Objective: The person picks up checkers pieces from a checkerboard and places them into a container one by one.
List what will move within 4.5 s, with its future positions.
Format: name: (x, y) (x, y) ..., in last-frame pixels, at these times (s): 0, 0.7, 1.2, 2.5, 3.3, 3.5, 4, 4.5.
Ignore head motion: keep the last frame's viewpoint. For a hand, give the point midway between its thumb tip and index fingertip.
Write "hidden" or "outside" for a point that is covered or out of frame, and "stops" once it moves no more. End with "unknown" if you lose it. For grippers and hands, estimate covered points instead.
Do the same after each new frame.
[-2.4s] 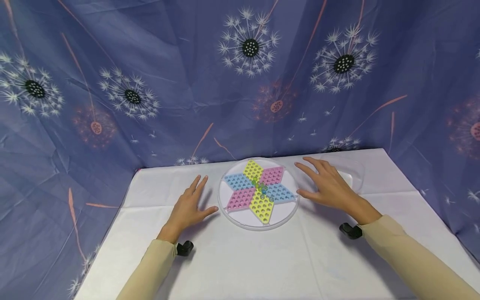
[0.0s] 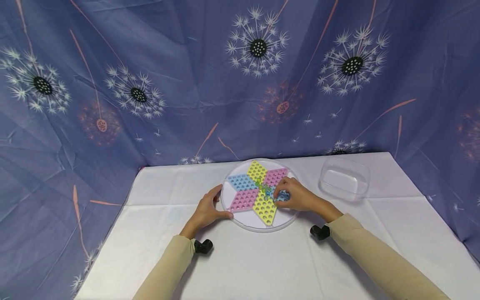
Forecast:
blue glass marble: (275, 200) (276, 192) (276, 178) (297, 164) (325, 161) (329, 163) (330, 171) (329, 172)
right hand: (280, 204) (280, 195) (279, 179) (301, 166) (330, 162) (334, 164) (334, 171) (333, 172)

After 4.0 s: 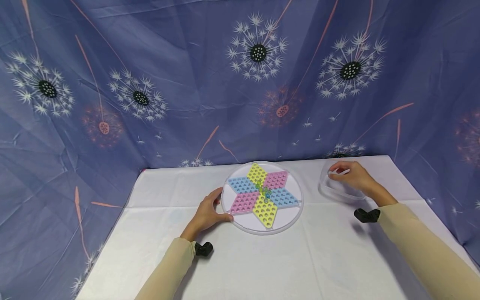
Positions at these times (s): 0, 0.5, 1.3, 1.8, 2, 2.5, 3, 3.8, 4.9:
right hand: (333, 174) (333, 175) (333, 170) (331, 167) (328, 166) (316, 164) (298, 165) (282, 175) (274, 192)

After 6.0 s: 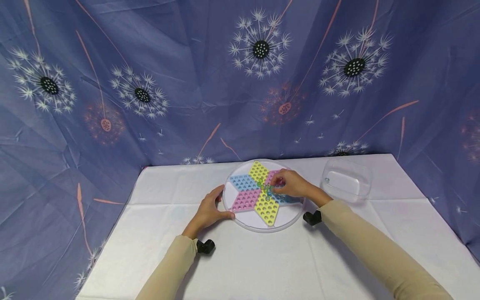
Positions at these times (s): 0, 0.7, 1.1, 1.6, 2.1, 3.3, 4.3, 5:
blue glass marble: (271, 188) (270, 175) (273, 174) (297, 169) (326, 165) (333, 174) (325, 188) (325, 188)
right hand: (277, 190) (275, 177) (279, 176) (302, 170) (332, 167) (338, 176) (335, 174) (329, 171)

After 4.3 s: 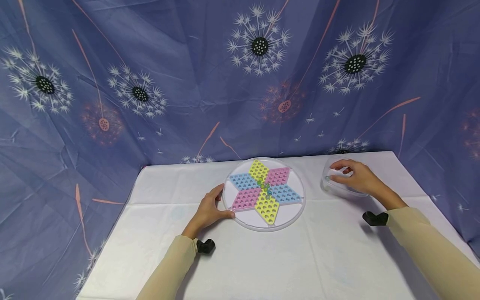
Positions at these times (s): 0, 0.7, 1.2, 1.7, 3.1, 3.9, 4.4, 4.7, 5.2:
right hand: (336, 173) (329, 169) (320, 165) (304, 163) (273, 177) (271, 186) stops

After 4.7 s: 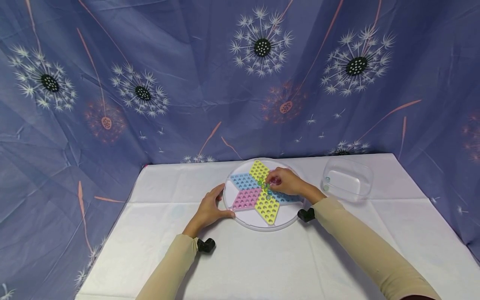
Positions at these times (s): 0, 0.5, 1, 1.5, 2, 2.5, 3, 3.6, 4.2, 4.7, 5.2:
green glass marble: (267, 185) (268, 184) (269, 180) (271, 173) (272, 172) (281, 169) (303, 165) (329, 163) (334, 165) (334, 168) (334, 169)
right hand: (272, 187) (273, 186) (275, 180) (275, 173) (277, 173) (286, 171) (307, 168) (334, 164) (339, 166) stops

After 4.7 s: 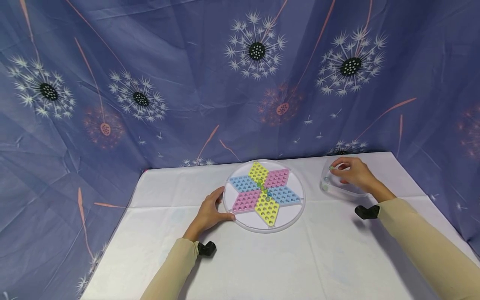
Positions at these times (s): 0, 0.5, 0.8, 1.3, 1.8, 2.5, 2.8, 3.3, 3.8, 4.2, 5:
green glass marble: (331, 168) (331, 169) (328, 190) stops
right hand: (335, 169) (335, 168) (335, 166) (334, 165) (325, 163) (302, 167) (291, 170) (280, 178) (274, 184) (272, 192) (271, 200)

